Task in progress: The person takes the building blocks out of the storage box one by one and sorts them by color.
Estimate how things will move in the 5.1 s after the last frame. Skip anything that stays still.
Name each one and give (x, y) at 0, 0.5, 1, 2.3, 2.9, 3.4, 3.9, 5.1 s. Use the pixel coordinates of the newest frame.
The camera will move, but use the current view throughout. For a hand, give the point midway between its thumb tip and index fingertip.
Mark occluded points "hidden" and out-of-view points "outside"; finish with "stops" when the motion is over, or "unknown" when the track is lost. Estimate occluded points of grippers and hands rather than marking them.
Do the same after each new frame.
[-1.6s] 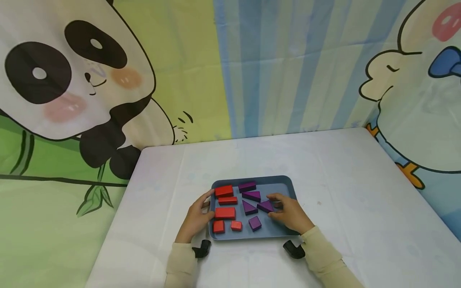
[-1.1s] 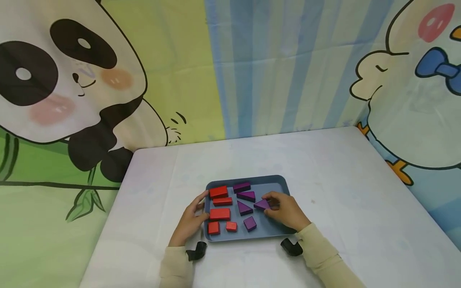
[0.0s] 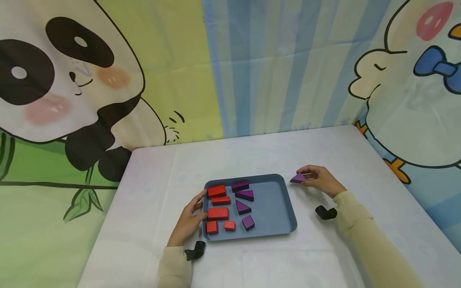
long purple wedge block: (246, 194) (246, 194) (246, 194) (246, 194) (246, 194) (250, 187) (269, 174) (319, 172)
right hand: (298, 179) (298, 177) (293, 169) (247, 192) (248, 195) (252, 187) (272, 175) (322, 170)

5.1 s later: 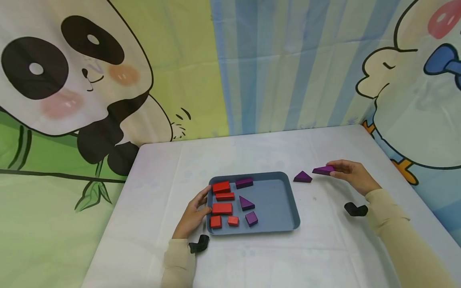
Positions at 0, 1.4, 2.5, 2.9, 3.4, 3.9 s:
right hand: (327, 169) (317, 159) (267, 169) (254, 175) (251, 181) (247, 183)

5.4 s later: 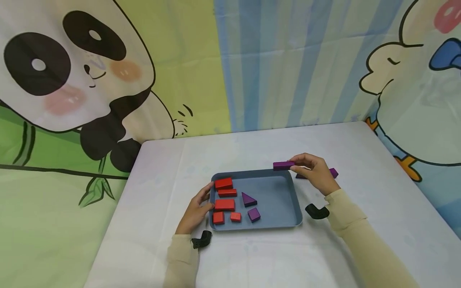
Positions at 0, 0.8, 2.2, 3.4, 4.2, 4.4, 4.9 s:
purple rectangular bar block: (283, 166) (330, 166) (350, 172) hidden (350, 174) stops
right hand: (289, 165) (337, 163) (355, 170) (324, 164) (283, 174) (275, 178) (257, 190)

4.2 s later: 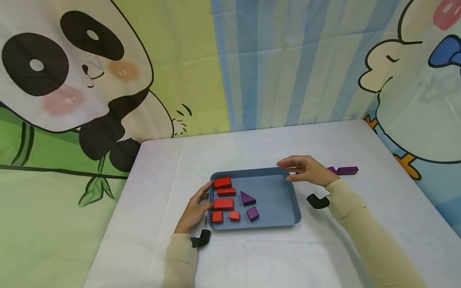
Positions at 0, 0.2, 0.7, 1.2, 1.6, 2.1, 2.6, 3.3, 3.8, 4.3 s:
thick purple triangular block: (247, 198) (247, 198) (247, 198) (247, 198) (247, 198) (252, 193) (264, 178) (303, 166) (342, 163) (368, 164)
right hand: (281, 173) (273, 177) (255, 189) (246, 198) (244, 200) (249, 194) (263, 179) (303, 166) (342, 163) (366, 162)

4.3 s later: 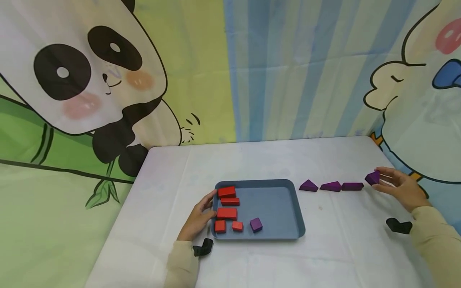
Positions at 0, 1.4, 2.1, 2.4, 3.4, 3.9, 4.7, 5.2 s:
purple cube block: (256, 225) (256, 225) (256, 225) (256, 225) (256, 225) (256, 225) (267, 213) (298, 200)
right hand: (371, 176) (365, 169) (319, 185) (302, 193) (264, 214) (255, 222) (266, 214) (298, 200)

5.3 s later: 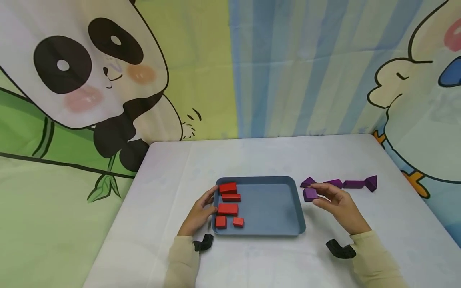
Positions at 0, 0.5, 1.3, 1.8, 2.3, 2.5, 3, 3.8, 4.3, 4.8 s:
purple cube block: (310, 194) (355, 184) (386, 176) (385, 181) stops
right hand: (311, 193) (355, 184) (388, 173) (389, 178) (398, 167) (386, 159) (335, 155) (252, 175) (236, 186) (232, 188)

